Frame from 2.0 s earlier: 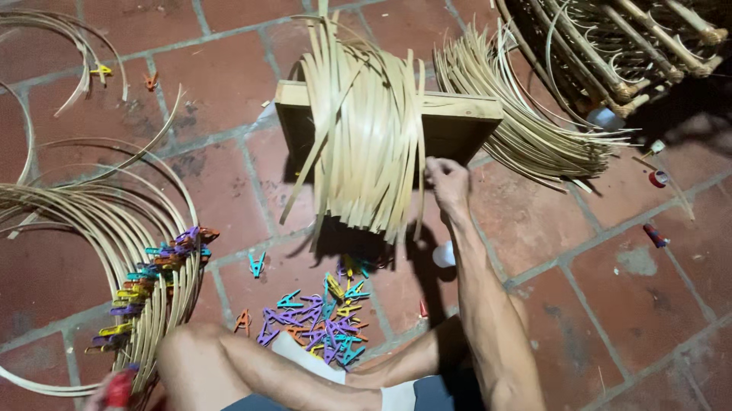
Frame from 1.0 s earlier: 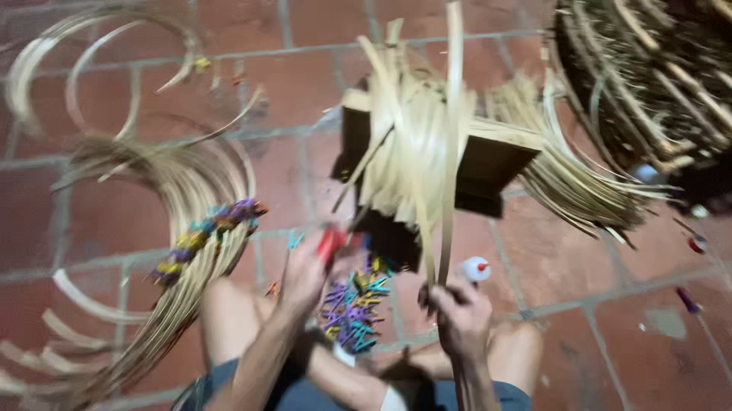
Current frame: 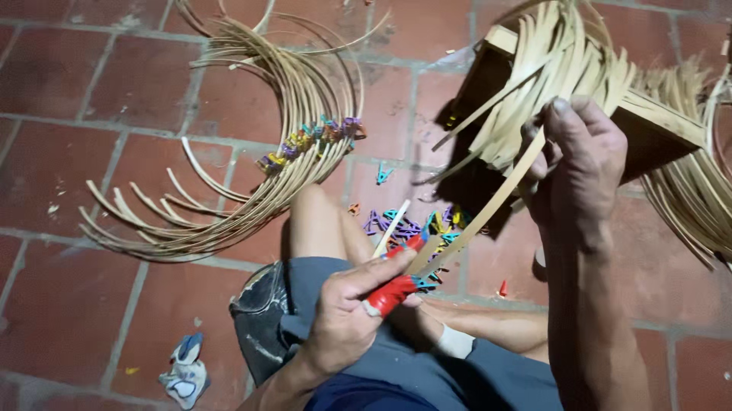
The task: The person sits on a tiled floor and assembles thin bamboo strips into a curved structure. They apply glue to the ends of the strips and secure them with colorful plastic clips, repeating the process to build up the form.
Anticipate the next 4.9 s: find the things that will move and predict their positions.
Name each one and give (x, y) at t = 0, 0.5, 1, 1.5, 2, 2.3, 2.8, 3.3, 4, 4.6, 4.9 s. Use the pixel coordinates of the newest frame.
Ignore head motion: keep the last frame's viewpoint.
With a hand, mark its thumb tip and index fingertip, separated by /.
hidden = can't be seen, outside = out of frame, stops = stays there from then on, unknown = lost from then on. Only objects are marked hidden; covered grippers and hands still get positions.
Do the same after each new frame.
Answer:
long bamboo strip: (503, 192) (489, 171) (505, 164) (575, 132) (491, 151) (451, 183) (476, 186) (484, 192) (486, 187) (453, 178) (427, 179)
curved bamboo strip: (389, 233) (395, 237) (395, 238) (388, 239) (387, 248) (411, 255) (417, 264) (415, 261) (413, 257) stops
left hand: (392, 294)/(409, 254) (398, 296)/(416, 255) (399, 290)/(419, 252) (416, 287)/(440, 254) (431, 296)/(442, 259) (439, 312)/(436, 264) (452, 322)/(448, 277) (458, 330)/(457, 289) (466, 332)/(470, 294) (441, 318)/(443, 283) (432, 315)/(428, 277)
right hand: (562, 101)/(551, 116) (533, 90)/(519, 106) (539, 103)/(525, 107) (471, 254)/(465, 233) (461, 247)/(455, 206) (449, 276)/(436, 229) (458, 293)/(449, 245) (539, 281)/(552, 275) (464, 300)/(477, 297) (537, 276)/(567, 280) (536, 262)/(565, 265)

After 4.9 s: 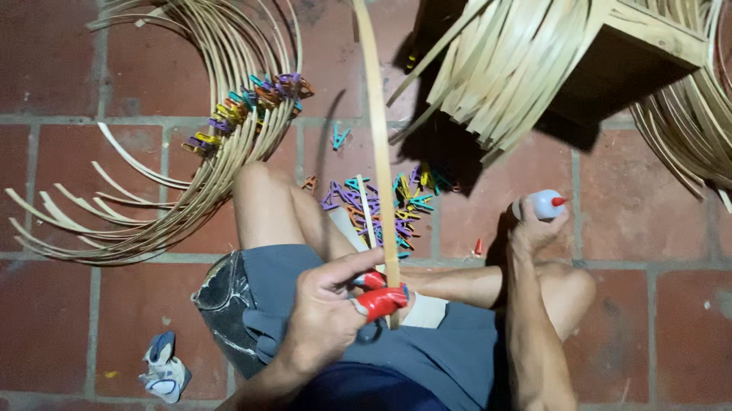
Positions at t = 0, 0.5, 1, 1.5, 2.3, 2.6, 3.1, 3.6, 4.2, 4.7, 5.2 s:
long bamboo strip: (380, 137) (433, 142) (452, 140) (452, 135) (379, 134) (418, 137) (452, 139) (461, 141) (373, 115) (411, 132) (430, 143)
curved bamboo strip: (369, 228) (365, 231) (358, 230) (360, 225) (371, 217) (371, 227) (363, 227) (375, 226) (381, 209) (372, 214) (367, 222)
glue bottle with red nozzle: (543, 205) (478, 278) (476, 292) (508, 280) (536, 210) stops
teal plastic clip: hidden hidden hidden hidden hidden hidden (447, 288) (450, 290) (402, 258) (419, 261) (430, 270)
left hand: (394, 299)/(392, 252) (423, 299)/(421, 249) (435, 308)/(433, 250) (433, 303)/(434, 248) (385, 292)/(387, 252) (398, 305)/(403, 267) (415, 315)/(420, 274) (415, 317)/(420, 275) (363, 293)/(366, 246) (377, 286)/(385, 245) (383, 295)/(395, 254)
right hand: (524, 198)/(557, 197) (493, 305)/(534, 254) (504, 308)/(518, 253) (510, 311)/(525, 246) (500, 228)/(514, 225) (428, 213)/(427, 196) (471, 304)/(457, 270) (498, 279)/(479, 245) (451, 181)/(463, 172) (455, 242)/(470, 225) (460, 230)/(465, 215)

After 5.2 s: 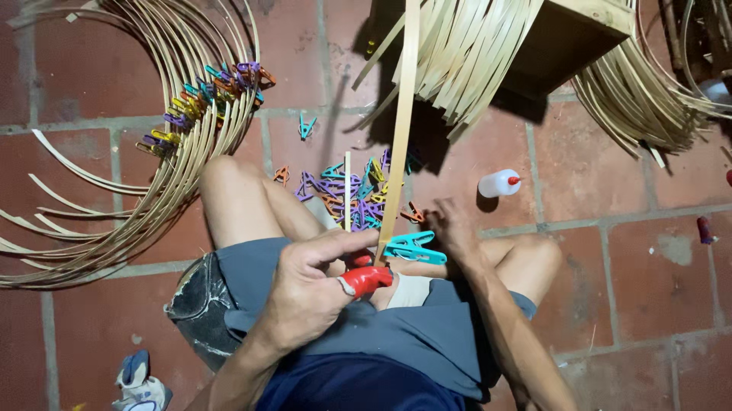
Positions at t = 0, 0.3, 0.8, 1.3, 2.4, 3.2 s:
long bamboo strip: (403, 126) (436, 117) (487, 98) (384, 63) (211, 59) hidden
curved bamboo strip: (348, 208) (332, 216) (342, 214) hidden (96, 231) hidden
teal plastic clip: (413, 248) (422, 266) hidden hidden hidden hidden
orange plastic clip: (413, 213) (389, 221) (346, 234) (295, 249) (163, 157) (162, 154)
left hand: (371, 277)/(378, 237) (386, 290)/(391, 252) (391, 312)/(395, 299) (312, 283)/(319, 261) (159, 179)/(160, 167) (287, 140)/(283, 124)
right hand: (430, 215)/(434, 200) (417, 192)/(415, 173) (343, 309)/(347, 294) (320, 286)/(257, 224) (408, 245)/(407, 242) (504, 89)/(503, 85)

